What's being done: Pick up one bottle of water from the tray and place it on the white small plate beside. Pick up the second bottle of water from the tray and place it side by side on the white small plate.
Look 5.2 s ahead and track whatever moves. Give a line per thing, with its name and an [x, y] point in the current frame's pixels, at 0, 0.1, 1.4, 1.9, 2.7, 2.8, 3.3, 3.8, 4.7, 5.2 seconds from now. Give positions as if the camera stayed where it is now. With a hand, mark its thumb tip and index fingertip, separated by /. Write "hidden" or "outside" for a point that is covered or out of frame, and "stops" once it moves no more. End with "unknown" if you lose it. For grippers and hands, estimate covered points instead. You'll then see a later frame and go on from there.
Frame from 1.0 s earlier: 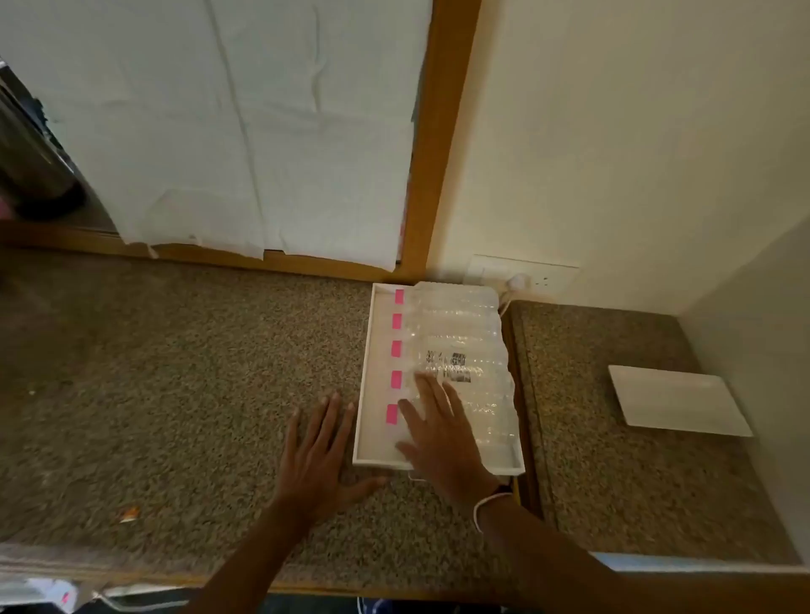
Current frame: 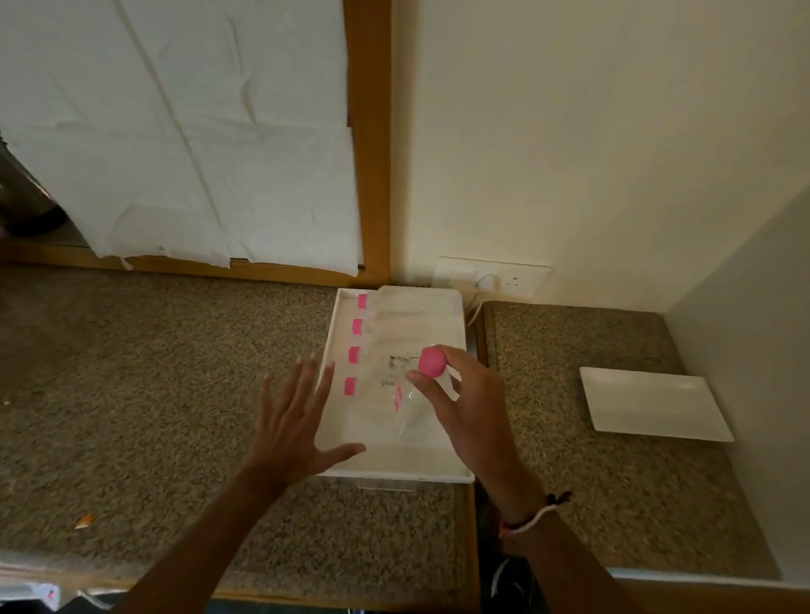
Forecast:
clear water bottle with pink cap: [416, 390] [444, 379] [647, 373] stops
clear water bottle with pink cap: [392, 386] [392, 386] [392, 386] [392, 386] [392, 386] [392, 386] [369, 368] [409, 364] [797, 321] [740, 378]
left hand: [360, 447]/[325, 366] [391, 434]/[354, 353] [590, 438]/[550, 378] [602, 437]/[556, 365] [331, 467]/[299, 390] [322, 480]/[294, 406] [323, 484]/[300, 414] [335, 470]/[294, 390] [601, 444]/[553, 380] [588, 446]/[548, 385]
right hand: [410, 371]/[419, 354] [443, 360]/[449, 343] [659, 359]/[667, 345] [644, 353]/[673, 332] [347, 415]/[351, 371] [343, 412]/[339, 374] [357, 368]/[366, 336] [413, 352]/[428, 319] outside [757, 373]/[762, 348]

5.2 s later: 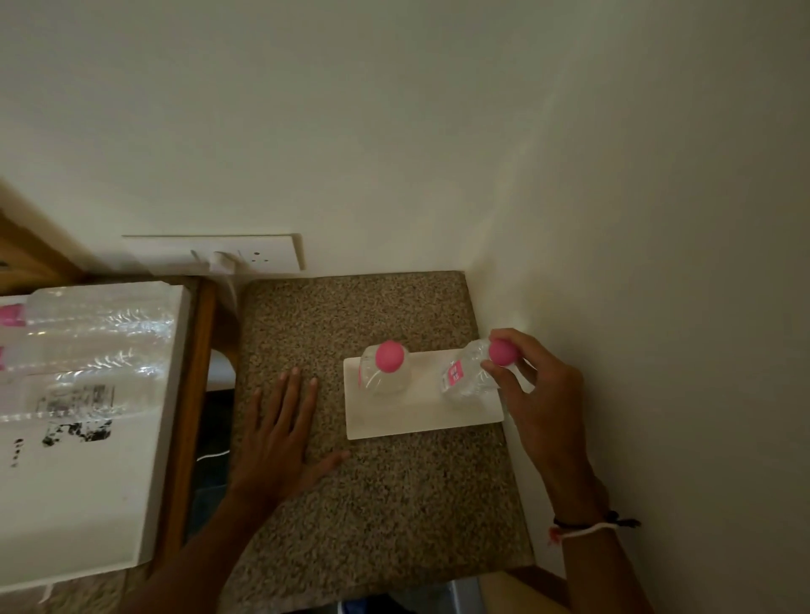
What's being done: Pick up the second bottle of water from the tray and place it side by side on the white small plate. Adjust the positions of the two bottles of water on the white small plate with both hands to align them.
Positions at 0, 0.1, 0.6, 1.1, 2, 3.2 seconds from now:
clear water bottle with pink cap: [382, 368] [382, 368] [382, 368] [382, 368] [310, 379] [299, 382]
clear water bottle with pink cap: [473, 368] [472, 368] [472, 367] [471, 369] [408, 372] [406, 373]
small white rectangular plate: [424, 394] [424, 394] [424, 394] [419, 395] [357, 399] [358, 398]
left hand: [345, 456]/[310, 385] [345, 456]/[310, 385] [335, 433]/[310, 383] [346, 406]/[344, 380] [283, 414]/[283, 389] [308, 422]/[295, 378]
right hand: [486, 364]/[494, 330] [486, 364]/[494, 331] [471, 362]/[492, 323] [441, 408]/[484, 376] [388, 401]/[424, 380] [394, 424]/[405, 372]

